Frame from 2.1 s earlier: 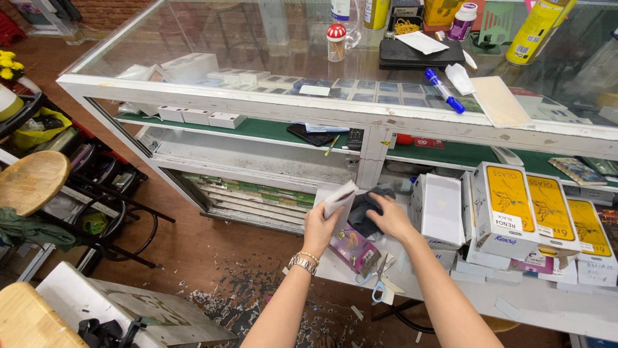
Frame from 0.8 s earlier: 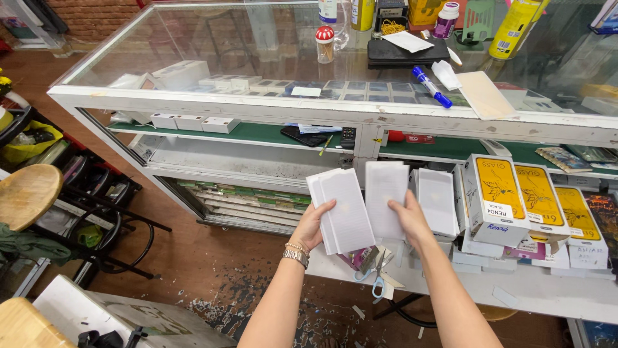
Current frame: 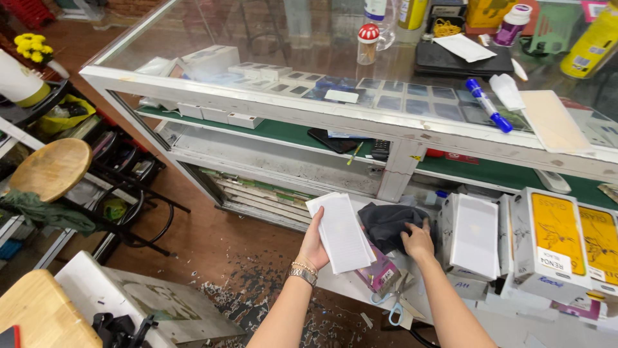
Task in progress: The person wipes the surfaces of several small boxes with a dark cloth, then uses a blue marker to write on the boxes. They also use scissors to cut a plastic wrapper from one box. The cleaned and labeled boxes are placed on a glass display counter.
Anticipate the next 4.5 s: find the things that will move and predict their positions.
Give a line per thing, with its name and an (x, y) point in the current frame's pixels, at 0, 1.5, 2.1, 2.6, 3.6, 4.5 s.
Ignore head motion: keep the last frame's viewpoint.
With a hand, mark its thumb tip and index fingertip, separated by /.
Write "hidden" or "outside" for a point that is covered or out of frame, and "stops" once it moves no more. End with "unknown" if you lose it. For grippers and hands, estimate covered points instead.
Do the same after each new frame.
stack of white screen protector sleeves: (343, 232) (357, 240) (366, 230) (351, 236) (351, 231) (358, 224)
dark grey cloth: (388, 223) (371, 222) (394, 227) (410, 230) (366, 214) (417, 233)
left hand: (321, 208)/(343, 210) (371, 235)/(372, 218) (352, 211)/(363, 208) (347, 218)/(351, 215) (327, 194)/(361, 198) (350, 201)/(360, 200)
right hand: (400, 230)/(406, 221) (377, 203)/(375, 196) (401, 216)/(401, 211) (377, 209)/(370, 210) (378, 219)/(379, 202) (366, 228)/(374, 209)

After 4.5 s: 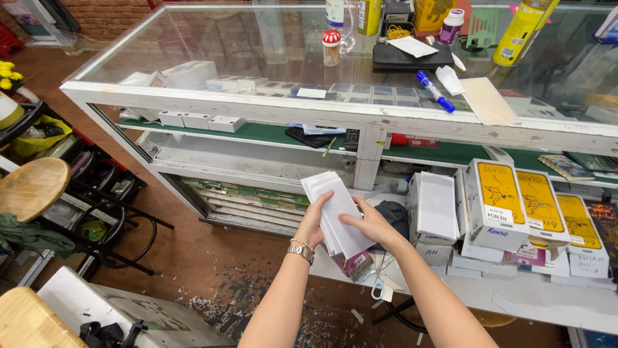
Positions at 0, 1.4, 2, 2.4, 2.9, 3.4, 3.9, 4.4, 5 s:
stack of white screen protector sleeves: (338, 215) (342, 227) (351, 218) (347, 224) (327, 228) (329, 230) (340, 218) (429, 204) (417, 202)
dark grey cloth: (392, 217) (356, 198) (380, 211) (394, 219) (375, 229) (346, 195) (379, 208) stops
left hand: (329, 193)/(338, 193) (348, 212)/(349, 203) (332, 205)/(339, 200) (342, 206)/(329, 191) (320, 211)/(322, 206) (335, 215)/(336, 206) (338, 199)/(333, 190) (418, 197)/(409, 198) (416, 209)/(407, 210)
right hand: (346, 217)/(353, 200) (352, 199)/(354, 193) (376, 206)/(381, 200) (359, 200)/(358, 199) (375, 220)/(380, 208) (346, 197)/(353, 180) (360, 212)/(364, 204) (434, 207)/(450, 193) (418, 212)/(439, 191)

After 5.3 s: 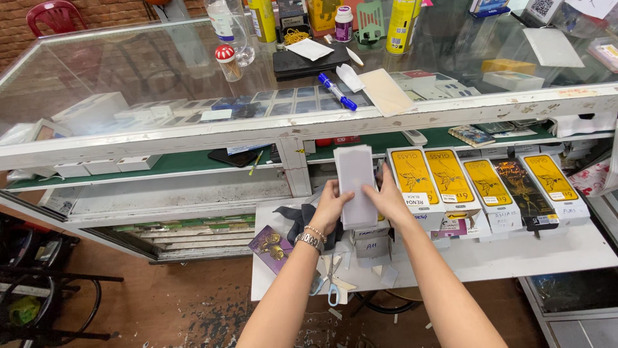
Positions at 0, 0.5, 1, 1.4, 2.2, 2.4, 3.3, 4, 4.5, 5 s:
stack of white screen protector sleeves: (356, 187) (368, 176) (373, 184) (368, 189) (369, 200) stops
dark grey cloth: (297, 219) (297, 219) (297, 219) (297, 219) (305, 225) (298, 225) (297, 196) (299, 199) (240, 218) (311, 227)
purple cardboard box: (272, 248) (272, 248) (272, 248) (272, 248) (285, 259) (288, 260) (271, 233) (234, 227) (226, 227) (251, 228)
left hand: (353, 192)/(346, 182) (359, 197)/(353, 167) (369, 201)/(355, 175) (365, 188)/(357, 179) (279, 248)/(262, 243) (281, 251)/(273, 261) (282, 229)/(269, 220) (231, 223)/(239, 218) (236, 216)/(257, 212) (243, 224)/(262, 220)
right hand: (364, 187)/(385, 163) (374, 197)/(380, 174) (377, 199)/(386, 177) (377, 183)/(376, 171) (326, 236)/(321, 229) (319, 231)/(319, 221) (304, 186)/(309, 174) (305, 174)/(310, 169) (260, 232)/(257, 206) (288, 217)/(288, 192)

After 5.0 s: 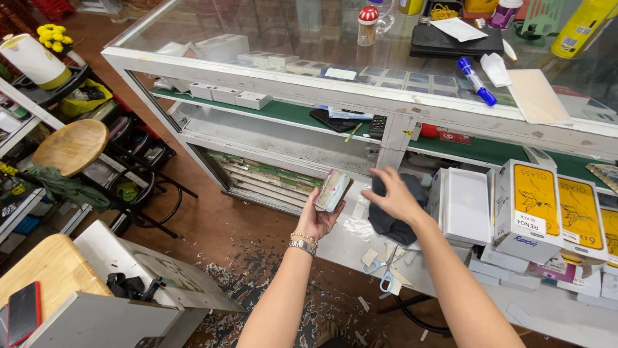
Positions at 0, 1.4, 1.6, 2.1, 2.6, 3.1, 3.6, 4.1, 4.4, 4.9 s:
purple cardboard box: (332, 190) (354, 194) (370, 208) (356, 223) (350, 249) (373, 261) (366, 261) (354, 257) stops
light blue scissors: (384, 271) (384, 271) (384, 271) (382, 274) (387, 261) (407, 247) (420, 250) (419, 271) (414, 270) (409, 263)
left hand: (316, 186)/(333, 189) (339, 182)/(337, 180) (361, 230)/(347, 178) (360, 212)/(347, 199) (349, 230)/(352, 223) (349, 219)/(373, 225) (359, 242)/(372, 227) (353, 233)/(362, 228) stops
right hand: (364, 195)/(370, 171) (384, 179)/(375, 185) (391, 186)/(382, 189) (385, 269)/(387, 261) (388, 278)/(387, 264) (397, 252)/(412, 242) (417, 249)/(418, 230) (408, 268)/(411, 251) (402, 264)/(408, 254) (399, 259)/(403, 248)

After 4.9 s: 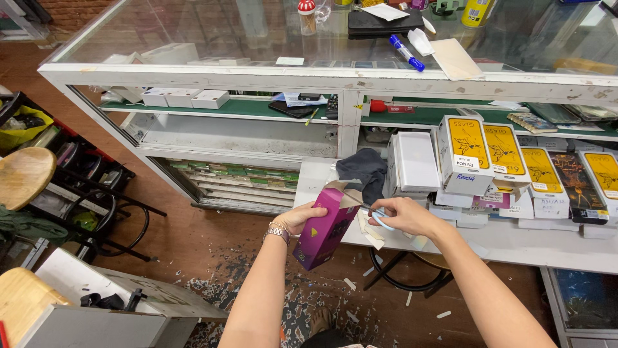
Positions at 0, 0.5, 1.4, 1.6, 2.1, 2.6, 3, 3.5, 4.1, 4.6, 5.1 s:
purple cardboard box: (326, 226) (322, 218) (324, 224) (325, 225) (322, 224) (326, 235) (320, 225) (326, 182) (331, 186) (333, 188) (338, 191)
light blue scissors: (376, 216) (384, 215) (370, 221) (369, 222) (369, 218) (373, 203) (378, 190) (376, 214) (364, 213) (365, 216) (368, 217)
left hand: (326, 209)/(334, 205) (326, 198)/(331, 198) (340, 207)/(341, 206) (342, 210)/(342, 207) (340, 203)/(335, 197) (335, 221)/(341, 198) (332, 230)/(332, 194) (337, 204)/(316, 163) (337, 209)/(322, 166) (339, 211)/(325, 168) (340, 217)/(332, 173)
right hand: (371, 223)/(373, 215) (377, 224)/(375, 217) (362, 231)/(366, 224) (361, 231)/(367, 226) (364, 227)/(372, 224) (369, 193)/(366, 194) (363, 193)/(368, 184) (371, 215)/(359, 213) (354, 215)/(348, 213) (355, 216)/(351, 216) (356, 214)/(354, 214)

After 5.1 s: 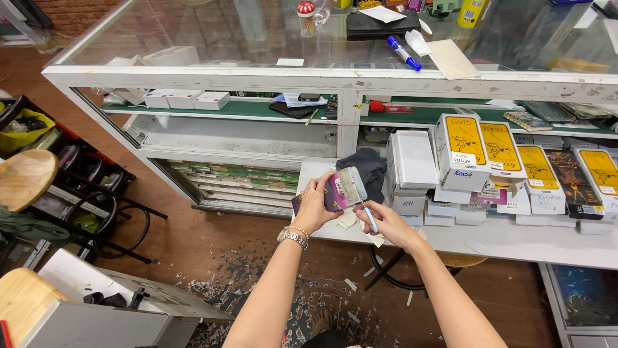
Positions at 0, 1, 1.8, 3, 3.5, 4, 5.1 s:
purple cardboard box: (338, 190) (334, 188) (319, 188) (314, 178) (334, 176) (346, 172) (375, 128)
light blue scissors: (368, 215) (362, 201) (372, 221) (360, 221) stops
blue marker: (404, 54) (404, 54) (404, 54) (404, 54) (404, 54) (404, 54) (393, 61)
left hand: (341, 216)/(332, 172) (338, 210)/(336, 168) (329, 206)/(318, 167) (314, 199)/(332, 164) (323, 190)/(324, 203) (339, 175)/(344, 171) (362, 128)/(370, 126)
right hand: (357, 212)/(354, 213) (352, 196)/(352, 204) (360, 227)/(378, 227) (344, 182)/(341, 180) (356, 174)/(351, 172) (363, 168)/(364, 166) (398, 81)/(404, 78)

